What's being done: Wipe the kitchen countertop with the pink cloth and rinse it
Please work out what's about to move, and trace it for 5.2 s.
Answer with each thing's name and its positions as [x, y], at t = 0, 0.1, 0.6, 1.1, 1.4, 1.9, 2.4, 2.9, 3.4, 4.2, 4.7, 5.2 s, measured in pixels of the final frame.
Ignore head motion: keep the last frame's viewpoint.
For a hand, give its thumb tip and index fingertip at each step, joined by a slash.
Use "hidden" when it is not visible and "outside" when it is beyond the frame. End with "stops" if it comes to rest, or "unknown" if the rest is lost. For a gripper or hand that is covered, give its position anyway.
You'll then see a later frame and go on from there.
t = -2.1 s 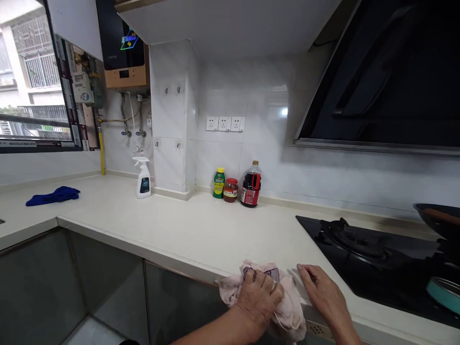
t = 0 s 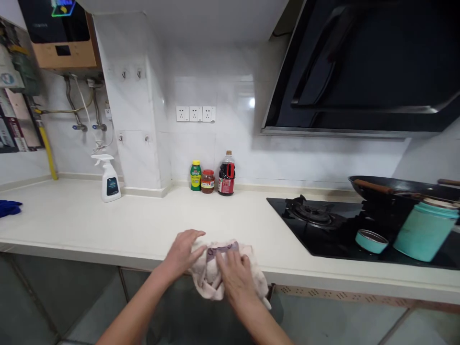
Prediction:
pink cloth: [219, 270] [209, 267] [221, 269] [324, 279] [315, 281] [208, 269] [210, 271] [291, 278] [354, 283] [204, 277] [246, 250] [235, 256]
left hand: [204, 248]/[206, 237] [199, 240]/[200, 234] [194, 236]/[193, 234] [195, 239]/[195, 237] [198, 241]/[197, 239] [198, 241]/[197, 239] [194, 236]/[195, 238] [195, 236]/[194, 237] [197, 238]/[196, 237] [194, 239]/[195, 238] stops
right hand: [220, 267]/[215, 254] [207, 261]/[203, 252] [228, 270]/[222, 258] [327, 285]/[321, 269] [323, 283]/[312, 267] [211, 265]/[206, 258] [212, 268]/[207, 260] [297, 280]/[289, 267] [363, 287]/[353, 269] [205, 264]/[205, 262] [247, 227]/[253, 219] [225, 247]/[223, 237]

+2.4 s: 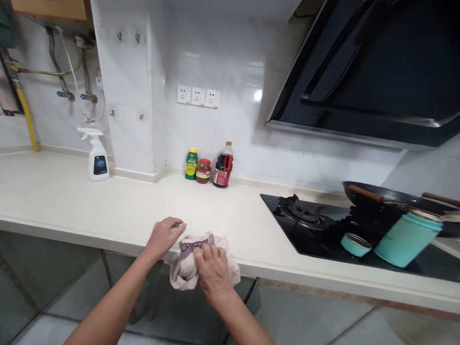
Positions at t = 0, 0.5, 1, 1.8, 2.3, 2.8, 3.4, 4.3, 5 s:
pink cloth: [198, 262] [276, 273] [334, 282] [191, 267] [236, 244] [224, 248] [219, 227] [191, 243] [194, 216]
left hand: [185, 226]/[185, 227] [185, 225]/[184, 227] [187, 227]/[186, 226] [184, 228]/[185, 227] [182, 227]/[184, 227] [183, 226]/[184, 227] [181, 222]/[180, 221] [182, 223]/[182, 224] [155, 223]/[155, 223]
right hand: [200, 259]/[195, 250] [282, 275]/[276, 263] [342, 286]/[335, 269] [193, 254]/[193, 252] [240, 221]/[246, 213] [215, 239]/[214, 228] [213, 218]/[212, 211] [188, 257]/[186, 241] unknown

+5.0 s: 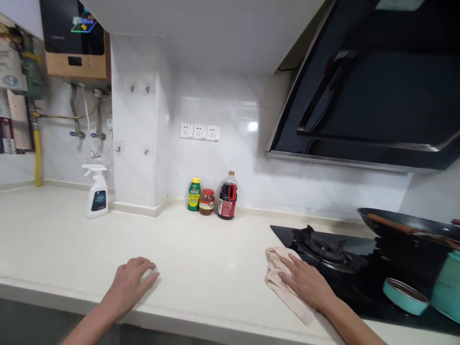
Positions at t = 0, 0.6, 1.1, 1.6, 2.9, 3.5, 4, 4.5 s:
pink cloth: [200, 258] [201, 237] [225, 246] [252, 267] [256, 266] [191, 229] [148, 243] [203, 242]
left hand: [155, 272]/[156, 270] [156, 265]/[156, 264] [154, 264]/[153, 265] [156, 265]/[154, 266] [154, 269]/[154, 265] [156, 274]/[156, 265] [147, 267]/[148, 260] [146, 267]/[148, 262]

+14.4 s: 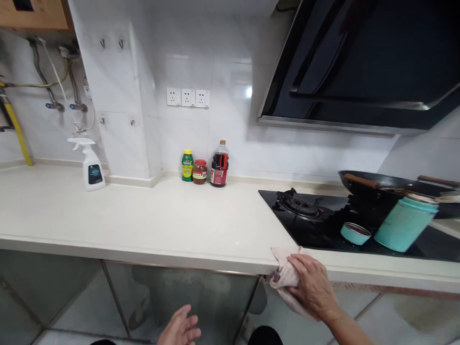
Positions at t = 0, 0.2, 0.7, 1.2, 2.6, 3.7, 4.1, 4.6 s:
pink cloth: [290, 276] [285, 278] [201, 268] [214, 268] [216, 277] [247, 284] [251, 286] [263, 280]
left hand: [186, 304]/[186, 302] [177, 275]/[176, 268] [183, 229]/[181, 227] [181, 227]/[178, 228] [182, 233]/[180, 232] stops
right hand: [287, 279]/[285, 260] [282, 278]/[283, 258] [192, 271]/[192, 249] [204, 277]/[209, 253] [207, 278]/[204, 257] [245, 277]/[234, 258] [250, 276]/[241, 259] [258, 271]/[252, 260]

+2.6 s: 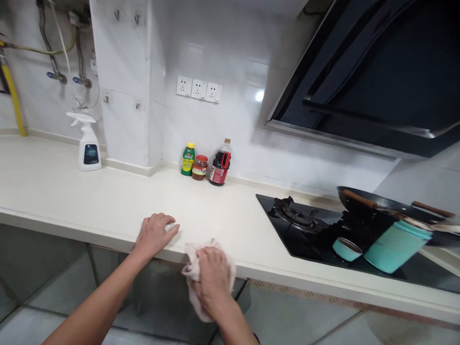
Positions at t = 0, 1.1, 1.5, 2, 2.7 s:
pink cloth: [205, 275] [235, 286] [239, 288] [252, 284] [199, 276]
right hand: [195, 275]/[195, 253] [233, 279]/[225, 258] [239, 278]/[231, 260] [248, 274]/[243, 263] [197, 269]/[189, 256]

